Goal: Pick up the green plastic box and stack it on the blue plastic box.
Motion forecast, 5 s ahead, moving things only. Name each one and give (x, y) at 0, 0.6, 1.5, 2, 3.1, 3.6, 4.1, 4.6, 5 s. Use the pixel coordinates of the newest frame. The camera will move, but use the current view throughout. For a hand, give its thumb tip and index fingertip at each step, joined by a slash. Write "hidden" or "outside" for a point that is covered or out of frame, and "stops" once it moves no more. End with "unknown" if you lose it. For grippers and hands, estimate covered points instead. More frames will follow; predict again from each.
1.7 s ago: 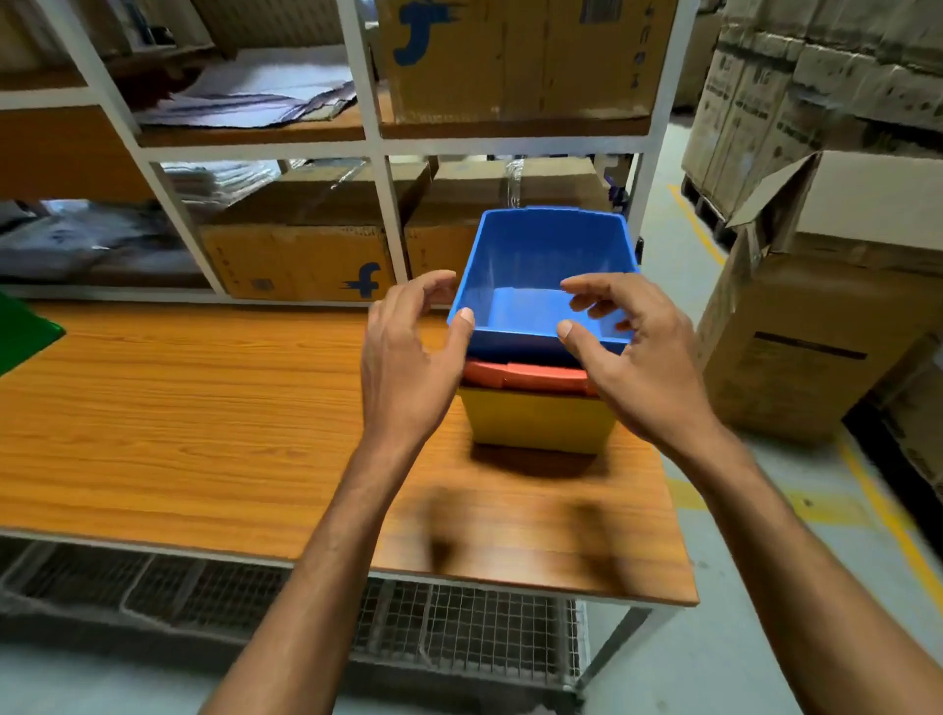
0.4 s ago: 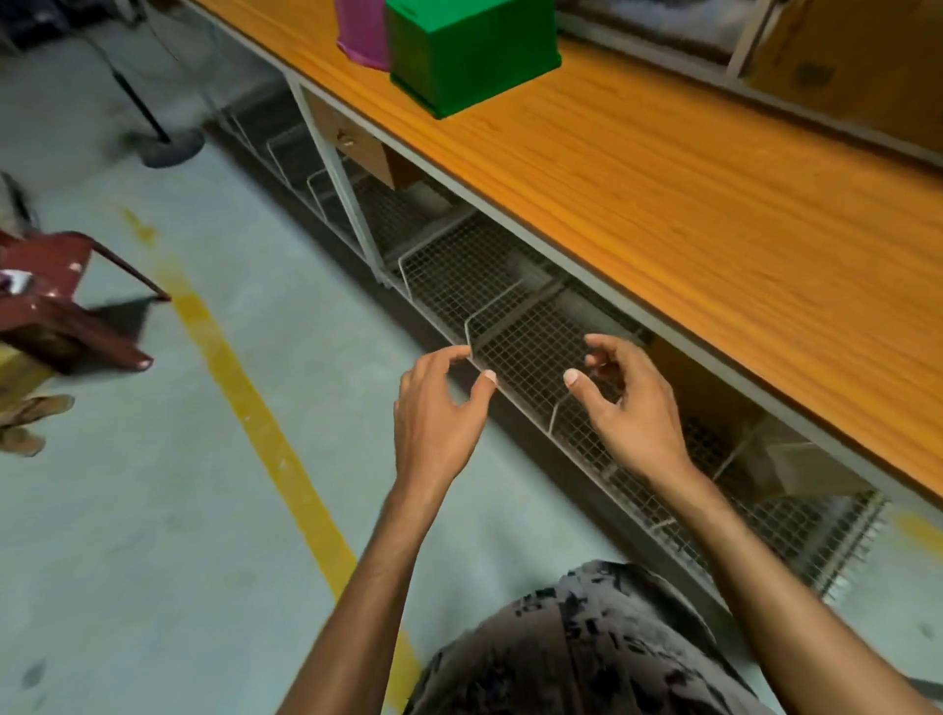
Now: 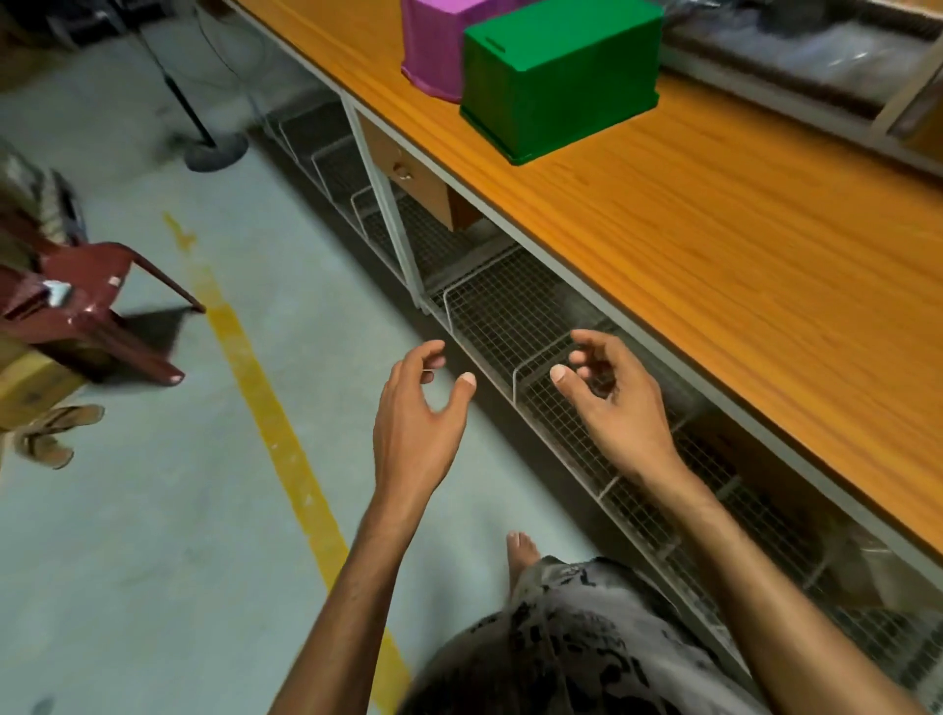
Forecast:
green plastic box: (560, 74) (560, 74) (560, 74) (579, 82) (614, 67) (615, 33) (614, 117) (609, 117) (605, 136)
left hand: (465, 368)/(444, 336) (369, 145)/(364, 121) (447, 79)/(444, 53) (463, 32)/(473, 13) outside (525, 0)/outside outside outside (515, 11)/outside
right hand: (554, 361)/(567, 327) (425, 144)/(440, 121) (496, 110)/(531, 90) (494, 110)/(544, 60) outside outside outside (562, 36)/(594, 34) (514, 115)/(563, 90)

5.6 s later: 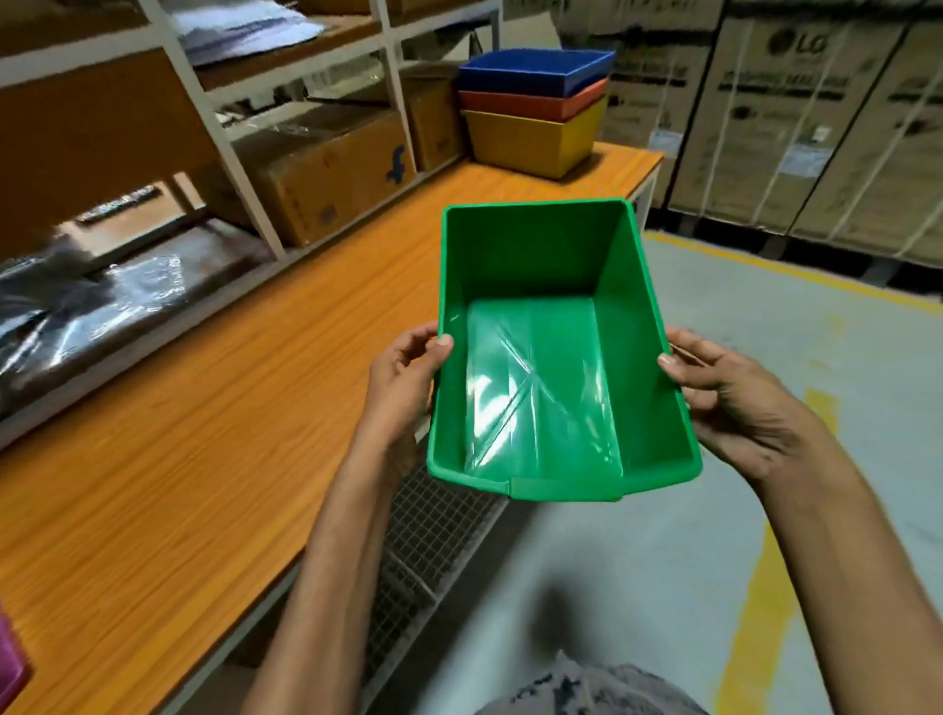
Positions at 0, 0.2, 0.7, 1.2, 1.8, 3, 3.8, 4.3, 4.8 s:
green plastic box: (553, 354) (644, 368) (786, 314) (836, 163) (813, 70) outside (555, 41) (559, 43) (602, 11)
left hand: (456, 341)/(461, 328) (561, 307)/(569, 309) (722, 259)/(726, 262) (768, 166)/(765, 148) (766, 32)/(765, 32) outside (531, 37)/(524, 48) (544, 28)/(526, 32) (600, 7)/outside
right hand: (662, 369)/(649, 331) (763, 350)/(744, 328) (894, 309)/(879, 298) (905, 200)/(929, 162) (876, 34)/(855, 33) outside (579, 22)/(579, 17) (586, 21)/(575, 15) (619, 1)/outside

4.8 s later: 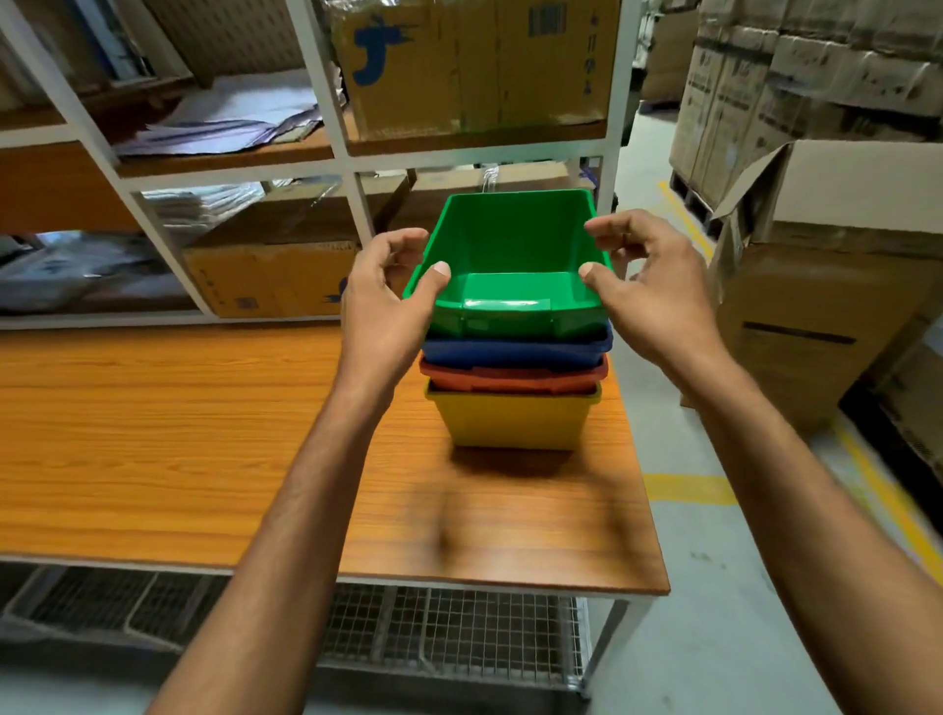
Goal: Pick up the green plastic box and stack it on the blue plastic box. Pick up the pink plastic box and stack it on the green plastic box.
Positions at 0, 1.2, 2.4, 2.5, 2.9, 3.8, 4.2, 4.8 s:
left hand: (435, 268)/(419, 236) outside outside outside outside outside outside outside
right hand: (588, 262)/(593, 222) outside outside outside outside outside outside outside

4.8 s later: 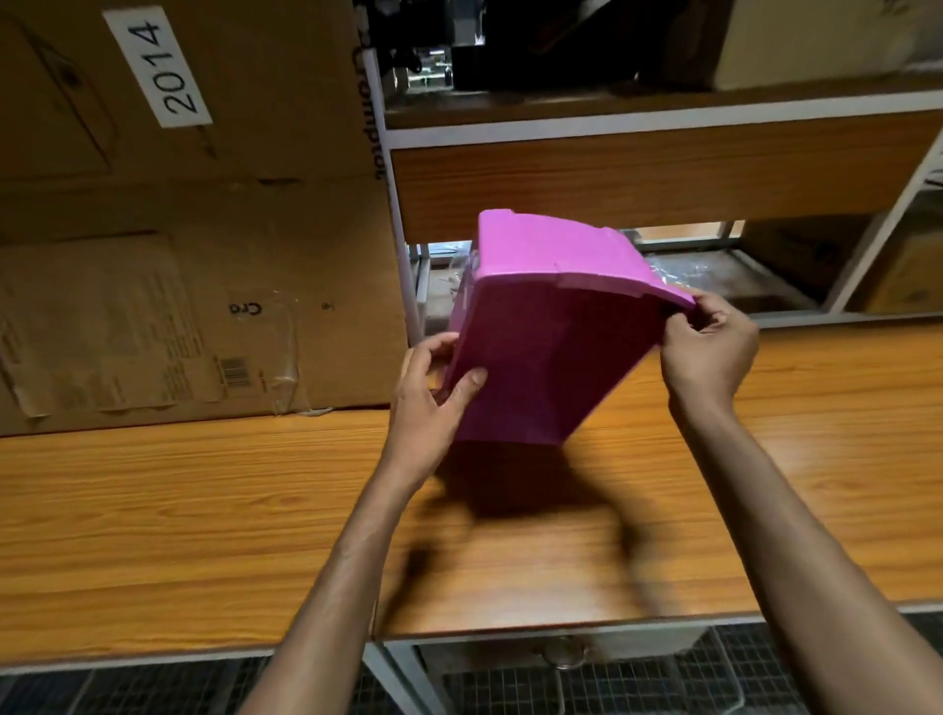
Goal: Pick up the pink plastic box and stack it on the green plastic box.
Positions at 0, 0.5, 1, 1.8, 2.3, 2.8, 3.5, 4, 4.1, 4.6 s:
pink plastic box: (553, 324) (538, 364) (483, 358) (549, 418) (654, 438) outside outside outside outside outside
left hand: (476, 372)/(464, 342) (450, 326)/(449, 310) (410, 383)/(411, 370) (463, 362)/(476, 359) (564, 438)/(559, 390) (889, 551)/(867, 459) outside outside outside outside
right hand: (673, 323)/(657, 297) (645, 350)/(647, 324) (543, 389)/(546, 330) (636, 400)/(618, 374) (769, 515)/(770, 438) outside outside unknown

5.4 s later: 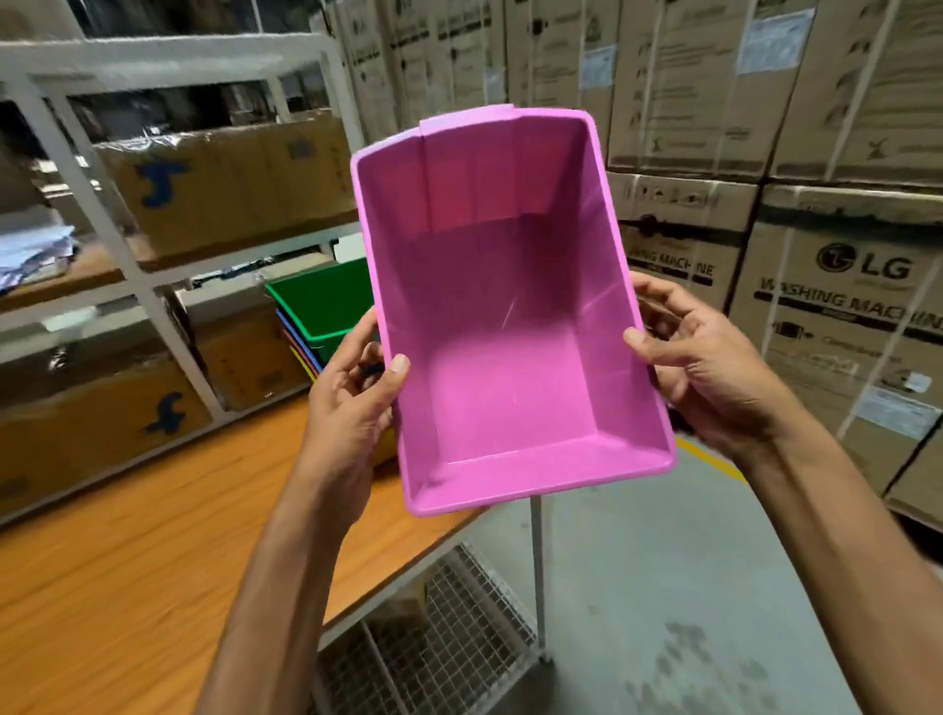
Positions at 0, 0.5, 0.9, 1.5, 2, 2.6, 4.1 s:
pink plastic box: (508, 310) (382, 142) (339, 187) (351, 254) (359, 269) (362, 272) (365, 278)
left hand: (408, 359)/(386, 300) (305, 199)/(283, 170) (261, 218)/(249, 200) (269, 248)/(280, 254) (286, 269)/(284, 267) (294, 273)/(291, 276) (287, 262)/(271, 261)
right hand: (619, 337)/(610, 280) (472, 181)/(460, 140) (407, 195)/(392, 170) (400, 222)/(390, 216) (405, 236)/(406, 234) (410, 244)/(408, 237) (403, 250)/(396, 235)

